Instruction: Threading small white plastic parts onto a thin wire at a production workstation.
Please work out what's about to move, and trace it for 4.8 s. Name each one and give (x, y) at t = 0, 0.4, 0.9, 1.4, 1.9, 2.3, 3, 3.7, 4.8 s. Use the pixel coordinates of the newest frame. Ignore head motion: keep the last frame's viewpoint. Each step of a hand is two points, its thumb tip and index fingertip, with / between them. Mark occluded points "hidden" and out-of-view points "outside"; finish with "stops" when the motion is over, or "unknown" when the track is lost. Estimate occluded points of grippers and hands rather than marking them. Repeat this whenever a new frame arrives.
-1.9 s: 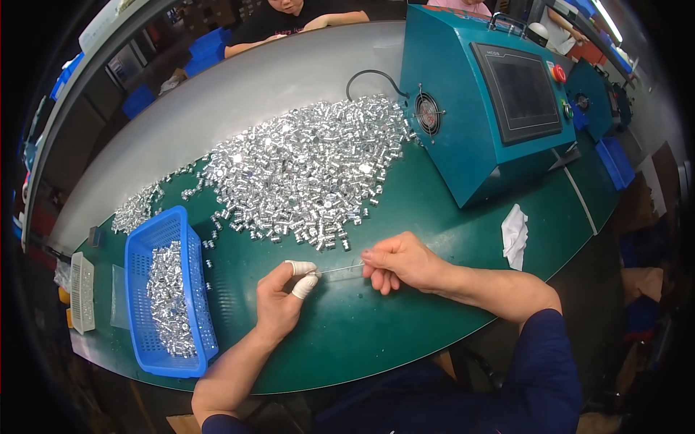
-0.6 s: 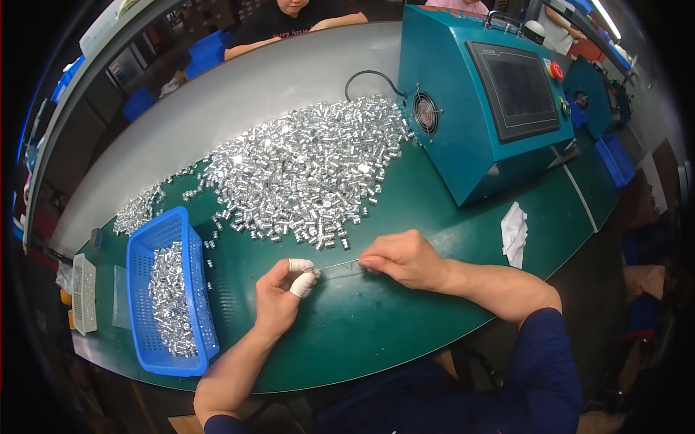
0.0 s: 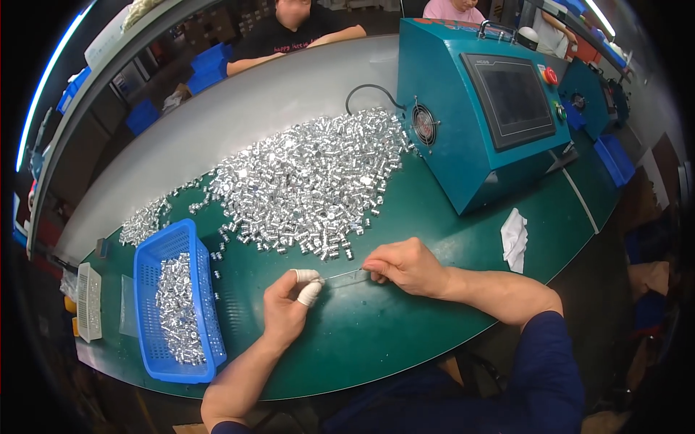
right hand: (367, 270)/(364, 264) (365, 264)/(362, 256) (365, 275)/(361, 269) (363, 273)/(362, 275) (363, 282)/(362, 278) (365, 280)/(361, 268) (363, 275)/(365, 274) (360, 280)/(362, 282) (366, 274)/(364, 263)

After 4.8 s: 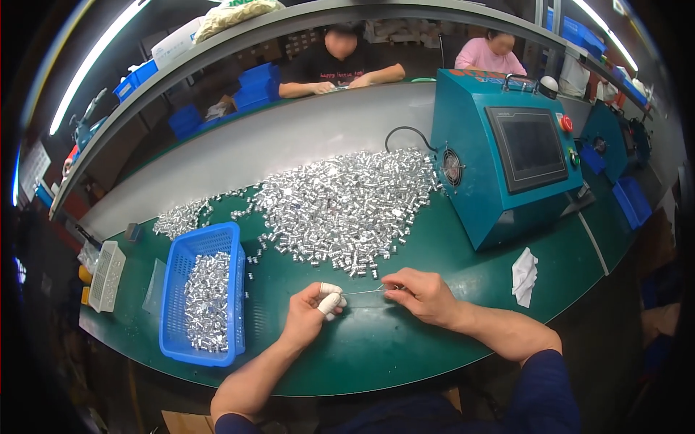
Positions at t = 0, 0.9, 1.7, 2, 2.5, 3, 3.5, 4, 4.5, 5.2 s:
left hand: (337, 297)/(340, 293) (336, 295)/(339, 292) (336, 298)/(336, 291) (337, 297)/(338, 293) (337, 294)/(340, 289) (336, 295)/(339, 291) (337, 297)/(338, 288) (338, 297)/(338, 288) (349, 308)/(348, 292) (334, 295)/(343, 287)
right hand: (388, 292)/(388, 282) (388, 298)/(388, 289) (385, 301)/(382, 309) (390, 292)/(387, 286) (389, 292)/(388, 282) (389, 299)/(389, 286) (386, 287)/(381, 295) (382, 291)/(382, 302) (391, 274)/(384, 292) (394, 295)/(392, 291)

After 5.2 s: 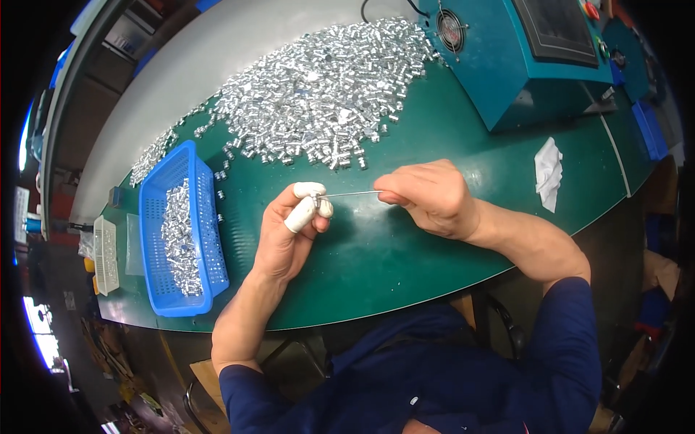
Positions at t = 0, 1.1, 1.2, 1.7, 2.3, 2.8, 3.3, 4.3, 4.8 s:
small silver metal part: (317, 201) (313, 200) (313, 199) (313, 200) (317, 200) (330, 205) (332, 211) (324, 205) (320, 200)
left hand: (307, 201)/(318, 187) (325, 207)/(313, 193) (325, 207)/(313, 193) (324, 210)/(312, 192) (322, 209)/(317, 192) (334, 213)/(329, 201) (330, 216)/(330, 214) (325, 211)/(321, 203) (322, 208)/(317, 201)
right hand: (384, 192)/(381, 187) (388, 199)/(390, 192) (388, 200)/(390, 192) (387, 199)/(390, 193) (387, 201)/(387, 194) (381, 196)/(375, 190) (388, 207)/(379, 193) (376, 186)/(375, 198) (375, 192)/(369, 191)

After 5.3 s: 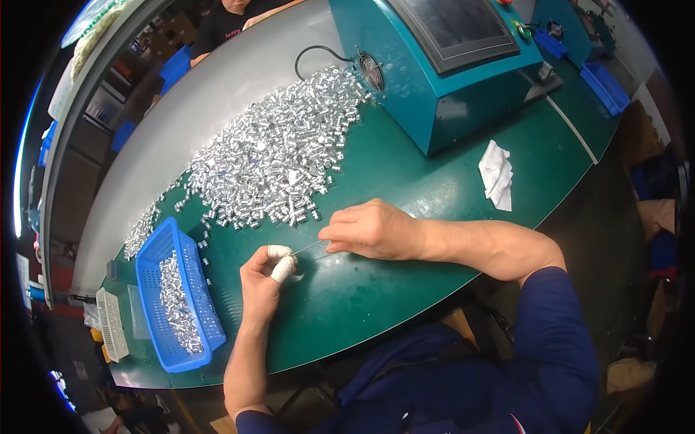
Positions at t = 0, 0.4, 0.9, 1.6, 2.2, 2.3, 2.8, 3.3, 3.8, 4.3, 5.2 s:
thin metal wire tool with looped end: (314, 244) (315, 244) (314, 240) (322, 239) (325, 246) (328, 247) (324, 244) (324, 246) (323, 244) (319, 246) (328, 249)
small silver metal part: (291, 255) (293, 256) (293, 255) (306, 250) (306, 256) (303, 256) stops
left hand: (294, 262)/(291, 257) (294, 261)/(290, 258) (297, 261)/(294, 257) (307, 257)/(305, 252) (307, 261)/(301, 255) (306, 262)/(299, 255) (305, 260)/(300, 253) (308, 263)/(299, 255) (303, 261)/(296, 254) (304, 259)/(303, 253) (303, 260)/(296, 252)
right hand: (332, 243)/(328, 232) (327, 237)/(328, 241) (329, 240)/(327, 237) (339, 229)/(333, 223) (338, 243)/(338, 239) (339, 244)/(342, 248) (333, 241)/(337, 247) (336, 232)/(334, 240) (337, 235)/(334, 235) (338, 249)/(331, 236) (341, 249)/(340, 253)

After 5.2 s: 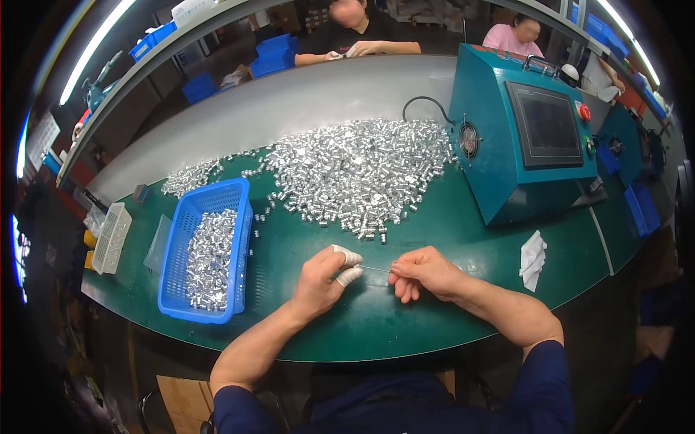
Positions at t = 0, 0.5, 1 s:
right hand: (393, 274)/(389, 278) (395, 263)/(395, 262) (394, 270)/(396, 266)

